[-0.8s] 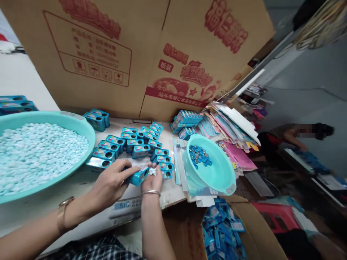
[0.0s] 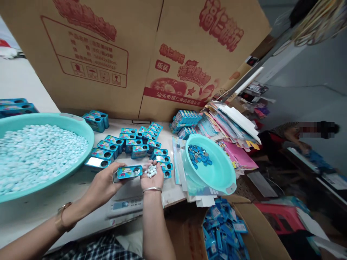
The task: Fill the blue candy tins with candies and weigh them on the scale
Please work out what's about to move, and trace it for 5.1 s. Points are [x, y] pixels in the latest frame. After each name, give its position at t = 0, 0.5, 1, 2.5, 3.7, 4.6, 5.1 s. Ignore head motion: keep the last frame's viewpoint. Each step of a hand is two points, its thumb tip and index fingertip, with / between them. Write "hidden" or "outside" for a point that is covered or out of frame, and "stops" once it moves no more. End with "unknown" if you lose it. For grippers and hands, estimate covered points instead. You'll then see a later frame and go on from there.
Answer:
handful of pale blue candies: [151, 171] [167, 171] [164, 171] [164, 170] [158, 172] [158, 170] [155, 172]
left hand: [126, 177]/[127, 168] [104, 179]/[95, 155] [87, 189]/[91, 175] [129, 180]/[130, 163] [129, 181]/[130, 162] [126, 182]/[128, 165] [122, 181]/[130, 172]
right hand: [157, 159]/[154, 163] [171, 162]/[171, 164] [167, 160]/[166, 163] [167, 158]/[167, 162] [164, 160]/[162, 163] [163, 158]/[161, 162] [162, 161]/[160, 165]

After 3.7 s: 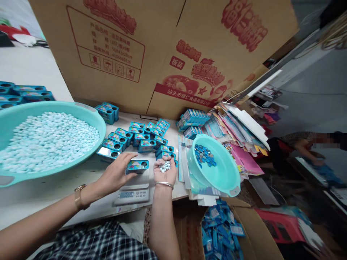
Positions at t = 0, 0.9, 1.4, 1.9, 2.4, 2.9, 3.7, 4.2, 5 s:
blue candy tin: [138, 166] [136, 167] [138, 169] [146, 152] [145, 151] [143, 164] [137, 167] [137, 167] [142, 166]
handful of pale blue candies: [165, 167] [166, 165] [162, 167] [152, 166] [150, 166] [163, 170] [172, 168] [165, 163] [163, 160]
left hand: [137, 172]/[139, 155] [134, 173]/[138, 157] [131, 172]/[139, 164] [143, 163]/[155, 162] [142, 161]/[156, 160] [140, 166]/[144, 159] [110, 169]/[109, 151] [135, 175]/[137, 156] [145, 171]/[147, 157]
right hand: [171, 156]/[169, 159] [171, 154]/[169, 158] [170, 157]/[167, 160] [158, 155]/[154, 158] [156, 154]/[153, 156] [168, 158]/[165, 163] [176, 158]/[174, 160] [173, 151]/[169, 155] [169, 149]/[166, 154]

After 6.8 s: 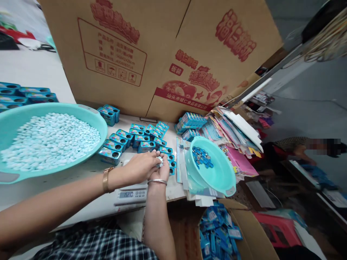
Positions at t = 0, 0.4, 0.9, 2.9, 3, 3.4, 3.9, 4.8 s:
blue candy tin: [112, 111] [112, 111] [112, 111] hidden [115, 109] [145, 156] [141, 168] [141, 168]
blue candy tin: [106, 116] [106, 116] [106, 116] hidden [109, 114] [135, 163] [119, 170] [90, 182]
handful of pale blue candies: [159, 162] [160, 163] [174, 168] [183, 177] [187, 180] [178, 175] [176, 177] [168, 168]
left hand: [156, 167]/[160, 168] [158, 159]/[159, 161] [152, 148]/[152, 149] unknown
right hand: [164, 151]/[161, 158] [165, 153]/[165, 156] [179, 159]/[180, 161] [186, 168]/[189, 171] [190, 172]/[193, 175] [183, 164]/[184, 169] [180, 167]/[179, 171] [172, 157]/[172, 160]

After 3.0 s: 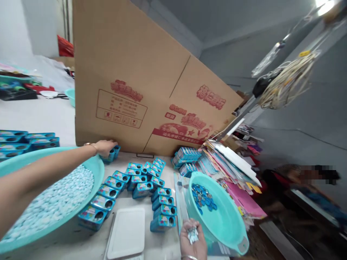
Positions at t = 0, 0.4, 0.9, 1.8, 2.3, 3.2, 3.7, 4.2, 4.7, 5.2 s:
blue candy tin: [115, 149] [145, 206] [138, 221] [138, 221] [142, 222] [150, 226] [149, 220] [144, 220] [136, 223] [136, 223]
blue candy tin: [109, 155] [134, 217] [115, 228] [76, 251] [64, 253] stops
handful of pale blue candies: [192, 235] [181, 229] [179, 233] [169, 220] [164, 224] [151, 221] [150, 221] [164, 221] [174, 223] [173, 222]
left hand: [111, 155]/[118, 147] [133, 214]/[143, 198] unknown
right hand: [194, 223]/[199, 227] [186, 213]/[187, 219] [183, 217]/[182, 222] [173, 203]/[173, 208] [174, 209]/[171, 214] [158, 206]/[155, 211] [157, 206]/[155, 210] [171, 205]/[167, 211] [179, 208]/[178, 213] [179, 206]/[177, 211]

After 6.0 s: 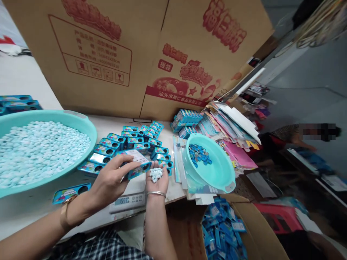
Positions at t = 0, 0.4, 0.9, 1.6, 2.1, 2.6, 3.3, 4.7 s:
blue candy tin: [138, 165] [139, 153] [134, 170] [129, 172] [129, 172] [133, 171] [138, 170] [136, 141]
blue candy tin: [71, 194] [71, 194] [71, 194] [71, 194] [71, 194] [71, 194] [71, 194] [82, 192]
handful of pale blue candies: [156, 174] [146, 172] [157, 176] [167, 172] [163, 168] [155, 168] [170, 172] [166, 171]
left hand: [128, 172]/[141, 166] [135, 166]/[148, 164] [130, 173]/[134, 164] [112, 174]/[112, 154] [126, 176]/[130, 163] [148, 172]/[152, 173] [137, 173]/[142, 165] [68, 201]/[83, 187]
right hand: [163, 165]/[161, 166] [152, 158]/[149, 162] [163, 162]/[161, 166] [173, 159]/[172, 163] [168, 154]/[167, 159] [162, 154]/[158, 161] [175, 161]/[175, 165] [169, 162]/[171, 164]

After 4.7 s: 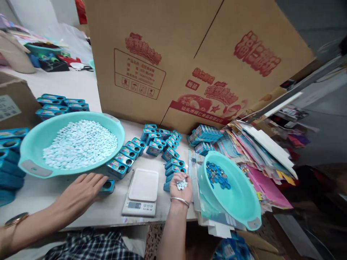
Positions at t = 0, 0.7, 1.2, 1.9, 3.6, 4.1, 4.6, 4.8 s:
blue candy tin: [106, 186] [146, 176] [146, 176] [149, 175] [156, 156] stops
blue candy tin: hidden hidden hidden hidden outside outside [96, 184] [138, 180]
blue candy tin: hidden hidden hidden hidden outside outside [77, 204] [132, 199]
handful of pale blue candies: [182, 184] [181, 186] [177, 182] [172, 176] hidden hidden [175, 184] [189, 198]
left hand: [95, 192]/[108, 182] [140, 176]/[138, 149] [108, 180]/[109, 161] [153, 178]/[157, 171] [109, 176]/[98, 146] outside unknown
right hand: [186, 175]/[187, 178] [186, 176]/[185, 178] [182, 169]/[182, 172] [179, 164]/[176, 169] unknown

